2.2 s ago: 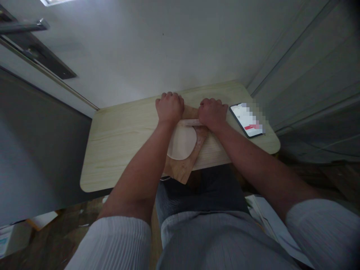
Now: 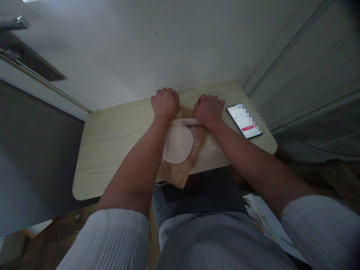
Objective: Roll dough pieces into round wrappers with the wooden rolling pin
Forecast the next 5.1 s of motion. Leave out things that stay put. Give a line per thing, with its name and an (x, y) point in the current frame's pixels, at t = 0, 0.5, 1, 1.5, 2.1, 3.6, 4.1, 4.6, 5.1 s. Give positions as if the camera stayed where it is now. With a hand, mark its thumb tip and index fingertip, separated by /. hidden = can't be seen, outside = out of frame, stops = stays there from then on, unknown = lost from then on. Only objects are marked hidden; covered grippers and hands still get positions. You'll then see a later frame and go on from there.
wooden rolling pin: (188, 121) (187, 121) (187, 122) (187, 124) (187, 127) (194, 142) (196, 154) (198, 153) (203, 144)
left hand: (174, 93)/(173, 95) (176, 91)/(174, 94) (175, 93)/(173, 97) (175, 98)/(172, 102) (177, 108)/(173, 108) (182, 136)/(175, 124) (186, 161)/(176, 142) (187, 147)/(181, 132) (201, 123)/(196, 116)
right hand: (200, 102)/(201, 102) (199, 103)/(201, 102) (199, 104)/(201, 104) (198, 108)/(200, 107) (197, 115)/(198, 112) (199, 140)/(202, 128) (205, 167)/(207, 148) (213, 164)/(215, 152) (217, 158)/(222, 146)

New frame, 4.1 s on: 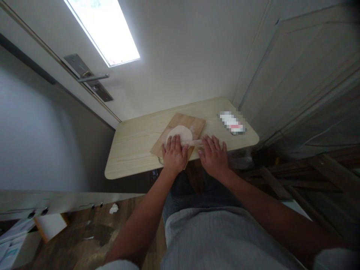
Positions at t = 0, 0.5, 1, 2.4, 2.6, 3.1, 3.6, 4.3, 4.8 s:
wooden rolling pin: (193, 143) (196, 143) (200, 138) (194, 149) (199, 144) (196, 143) (193, 139) (185, 150) (195, 140)
left hand: (187, 147)/(180, 135) (187, 138)/(184, 129) (196, 122)/(194, 119) (186, 141)/(180, 131) (194, 129)/(188, 123) (190, 149)/(180, 139) (184, 131)/(180, 125) (179, 144)/(176, 133) (199, 125)/(195, 119)
right hand: (201, 151)/(201, 138) (207, 150)/(209, 143) (210, 147)/(214, 139) (204, 158)/(205, 153) (212, 153)/(212, 149) (211, 144)/(210, 138) (204, 143)/(206, 139) (194, 158)/(193, 153) (203, 150)/(203, 146)

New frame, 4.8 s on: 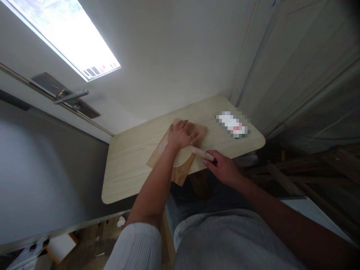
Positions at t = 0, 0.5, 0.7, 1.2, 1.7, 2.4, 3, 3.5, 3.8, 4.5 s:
wooden rolling pin: (195, 150) (190, 159) (187, 166) (194, 154) (189, 158) (190, 159) (205, 149) (199, 153) (194, 156) (198, 153)
round dough wrapper: (180, 153) (180, 153) (180, 153) (180, 153) (180, 153) (180, 153) (179, 156) (170, 158) (173, 164) (175, 158)
left hand: (197, 133)/(192, 125) (182, 151)/(177, 141) (175, 167)/(166, 153) (190, 138)/(188, 131) (186, 147)/(186, 139) (165, 141)/(166, 138) (177, 140)/(177, 138) (155, 151)/(154, 150) (162, 156)/(158, 153) (164, 160)/(161, 156)
right hand: (205, 161)/(205, 155) (203, 168)/(202, 161) (202, 174)/(200, 166) (205, 167)/(205, 161) (196, 167)/(195, 160) (206, 176)/(204, 171) (215, 166)/(212, 161) (211, 169)/(208, 165) (207, 171)/(206, 168) (209, 167)/(207, 164)

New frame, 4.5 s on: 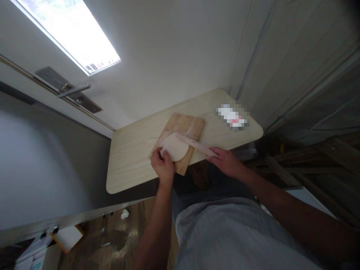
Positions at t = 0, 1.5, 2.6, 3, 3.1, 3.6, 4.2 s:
wooden rolling pin: (197, 145) (196, 127) (201, 131) (189, 156) (187, 162) (188, 162) (193, 160)
wooden cutting board: (179, 143) (176, 148) (178, 151) stops
left hand: (164, 152)/(162, 148) (161, 154)/(158, 150) (184, 160)/(171, 144) (166, 138)/(164, 132) (171, 139)/(170, 133) (182, 140)/(183, 135) (189, 137)/(189, 132)
right hand: (207, 158)/(206, 155) (205, 136)/(206, 131) (211, 143)/(213, 138) (204, 167)/(206, 166) (200, 173)/(202, 173) (198, 175)/(202, 177) (203, 175)/(208, 179)

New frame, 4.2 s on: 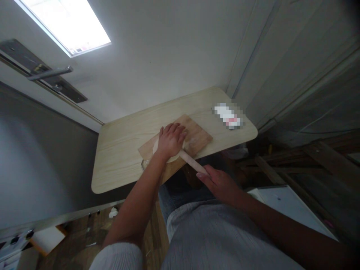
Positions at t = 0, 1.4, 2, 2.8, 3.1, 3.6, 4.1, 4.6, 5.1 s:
wooden rolling pin: (189, 159) (182, 166) (189, 161) (188, 161) (192, 158) (197, 152) (192, 160) (194, 157) (196, 154)
left hand: (185, 134)/(185, 129) (170, 133)/(171, 130) (183, 129)/(181, 127) (178, 141)/(177, 132) (186, 135)/(185, 127) (197, 126)/(194, 118) (189, 136)/(185, 126) (196, 131)/(192, 123) (203, 126)/(197, 118)
right hand: (199, 174)/(203, 179) (195, 183)/(195, 187) (202, 175)/(201, 177) (200, 175)/(202, 178) (203, 171)/(205, 175) (208, 165)/(209, 170) (200, 176)/(202, 176) (203, 171)/(207, 177) (205, 170)/(207, 174)

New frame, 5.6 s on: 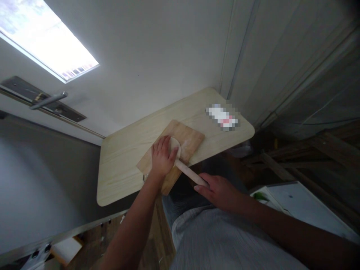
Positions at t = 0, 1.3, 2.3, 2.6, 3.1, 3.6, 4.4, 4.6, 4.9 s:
wooden rolling pin: (185, 170) (194, 157) (196, 152) (204, 153) (198, 155) (196, 155) (191, 160) (193, 159) (195, 156)
left hand: (176, 147)/(171, 137) (185, 135)/(180, 129) (197, 126)/(190, 126) (194, 126)/(194, 127) (169, 144)/(165, 138) (165, 145)/(164, 139) (171, 138)/(172, 134) (173, 139)/(173, 132) (176, 134)/(176, 129)
right hand: (197, 187)/(200, 187) (205, 167)/(205, 166) (209, 165)/(213, 167) (218, 169)/(221, 171) (212, 169)/(218, 173) (209, 169)/(215, 172) (205, 171)/(207, 172) (206, 170)/(209, 171) (207, 165)/(211, 170)

